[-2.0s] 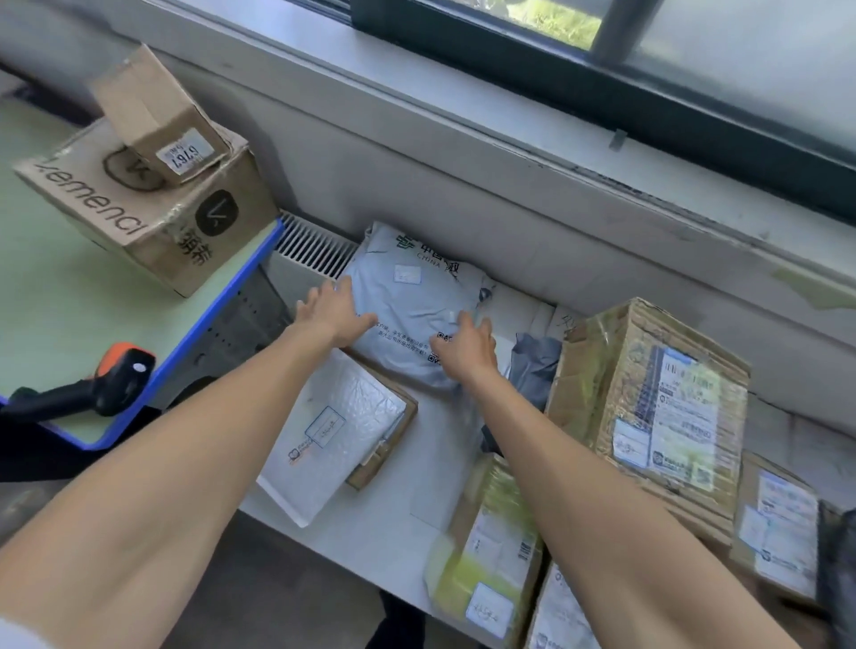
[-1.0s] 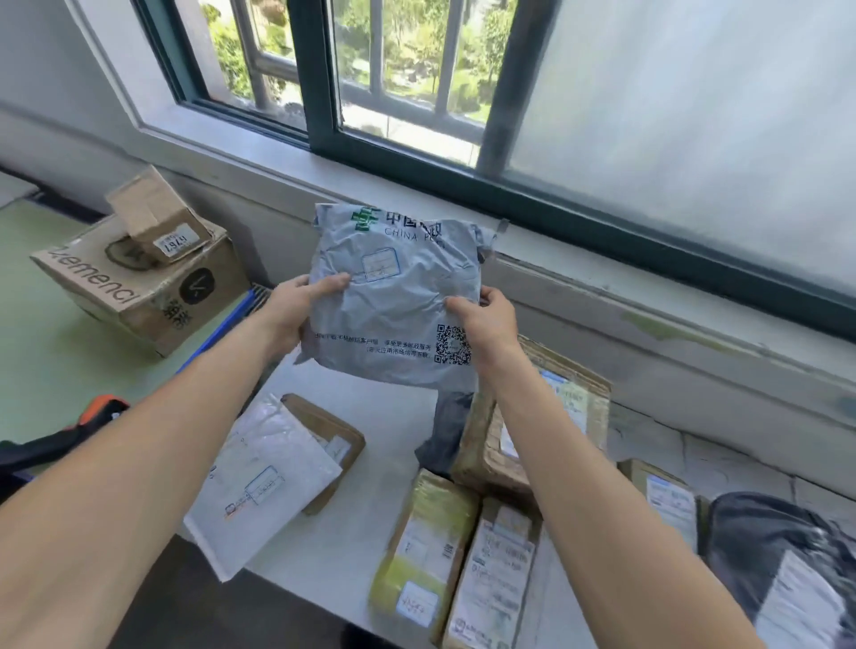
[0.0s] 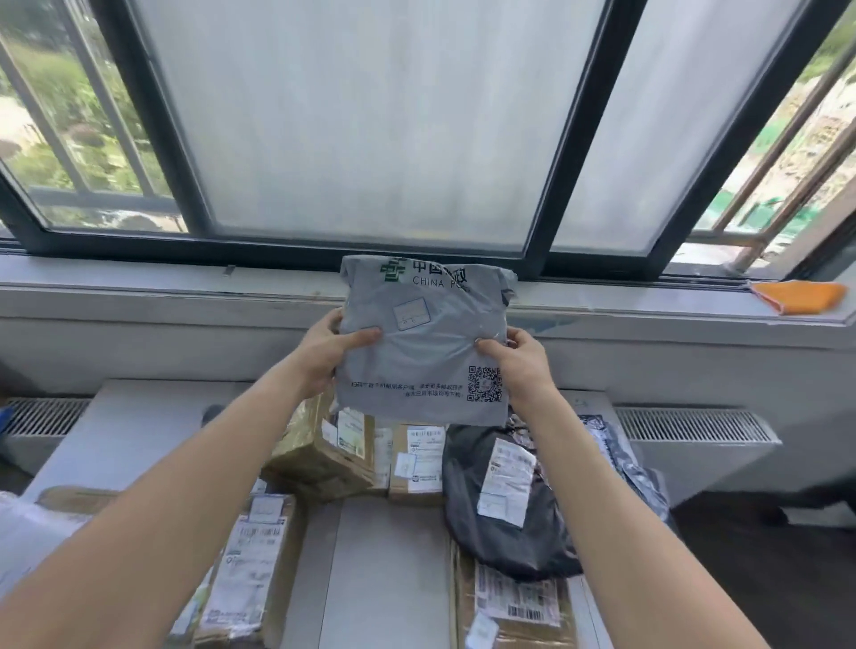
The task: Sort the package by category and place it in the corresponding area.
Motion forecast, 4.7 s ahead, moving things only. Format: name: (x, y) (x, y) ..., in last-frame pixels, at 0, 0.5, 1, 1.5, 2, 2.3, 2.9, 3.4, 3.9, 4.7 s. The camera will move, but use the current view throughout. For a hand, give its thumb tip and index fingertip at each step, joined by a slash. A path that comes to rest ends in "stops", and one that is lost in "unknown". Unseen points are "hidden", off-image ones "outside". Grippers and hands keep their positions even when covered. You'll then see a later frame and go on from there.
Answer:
grey China Post mailer bag: (424, 341) (514, 403) (528, 478) (518, 472) stops
large taped cardboard box: (325, 444) (325, 444) (325, 444) (325, 444) (327, 427) (324, 427) (247, 409) (243, 418) (253, 420) (253, 420)
white bubble envelope: (24, 542) (24, 542) (24, 542) (24, 542) (24, 542) (24, 542) (24, 542) (24, 542) (24, 542) outside
left hand: (382, 336)/(368, 314) (463, 379)/(454, 375) (476, 459)/(456, 446) (435, 402)/(422, 392) (323, 400)/(281, 378) (319, 397)/(279, 387) (195, 390)/(216, 399) (175, 385)/(195, 395) outside outside
right hand: (472, 345)/(485, 335) (554, 402)/(568, 387) (567, 465)/(583, 457) (549, 411)/(565, 390) (348, 407)/(373, 393) (345, 413)/(367, 427) (277, 376)/(294, 382) (267, 376)/(299, 362) (4, 470)/(9, 430) (19, 525)/(27, 521)

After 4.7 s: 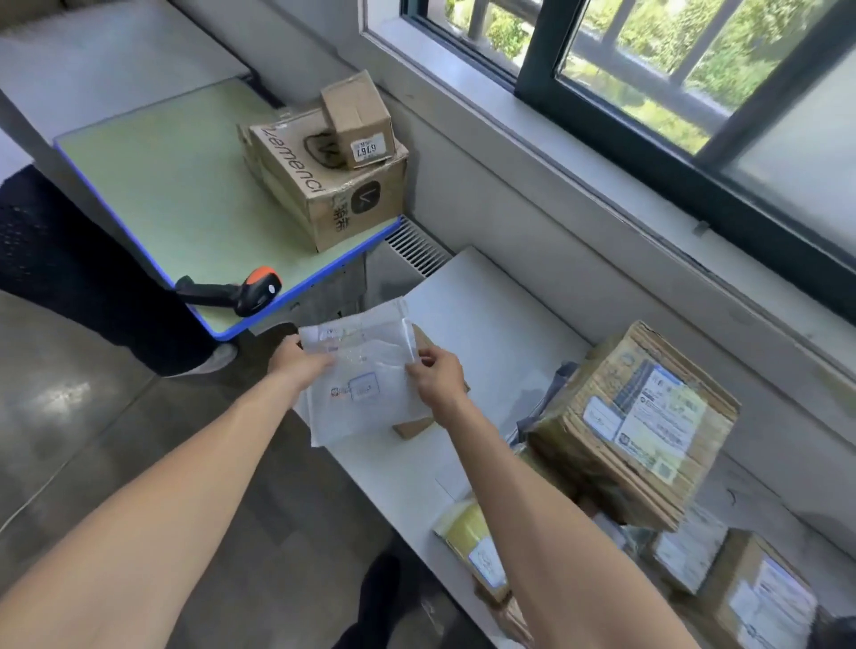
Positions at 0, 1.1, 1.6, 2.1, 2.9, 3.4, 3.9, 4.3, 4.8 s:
white bubble envelope: (361, 372) (854, 421) outside outside outside outside outside outside outside
left hand: (337, 355)/(312, 341) (702, 346)/(705, 347) outside outside outside outside outside outside outside
right hand: (410, 361)/(409, 357) outside outside outside outside outside outside outside outside

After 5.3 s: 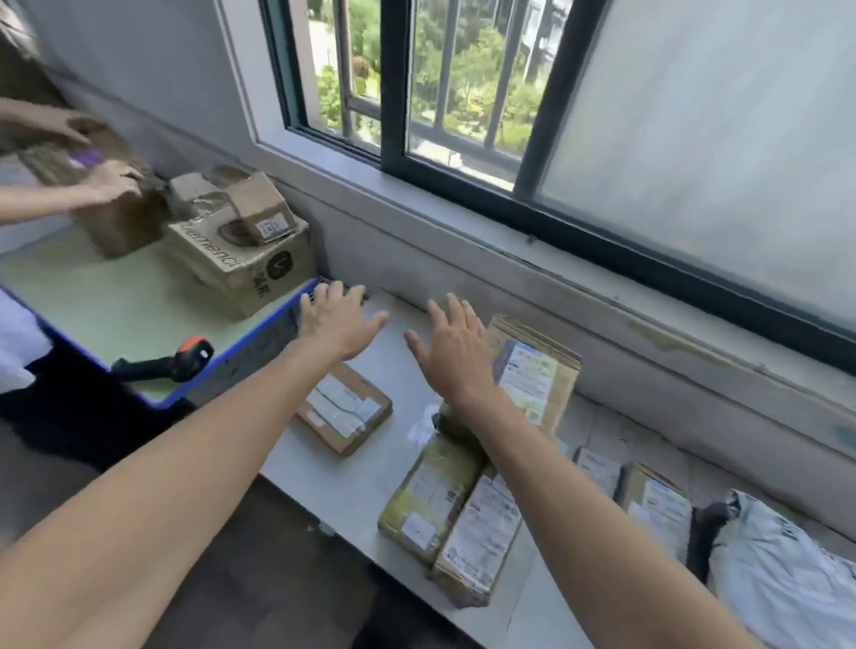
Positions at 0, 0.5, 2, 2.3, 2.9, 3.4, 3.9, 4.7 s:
flat brown box with white label: (341, 405) (341, 405) (602, 341) (675, 406) (638, 516) (607, 582) (599, 593) (595, 603)
left hand: (385, 311)/(358, 288) (299, 382)/(275, 373) (556, 318)/(555, 300) (635, 380)/(626, 358) (609, 476)/(611, 488) (593, 538)/(580, 540) (582, 545)/(566, 548) (584, 560)/(579, 567)
right hand: (411, 329)/(434, 300) (375, 391)/(388, 372) (643, 368)/(660, 351) (716, 436)/(732, 421) (674, 550)/(676, 531) (647, 611)/(656, 597) (635, 629)/(645, 622) (623, 621)/(648, 617)

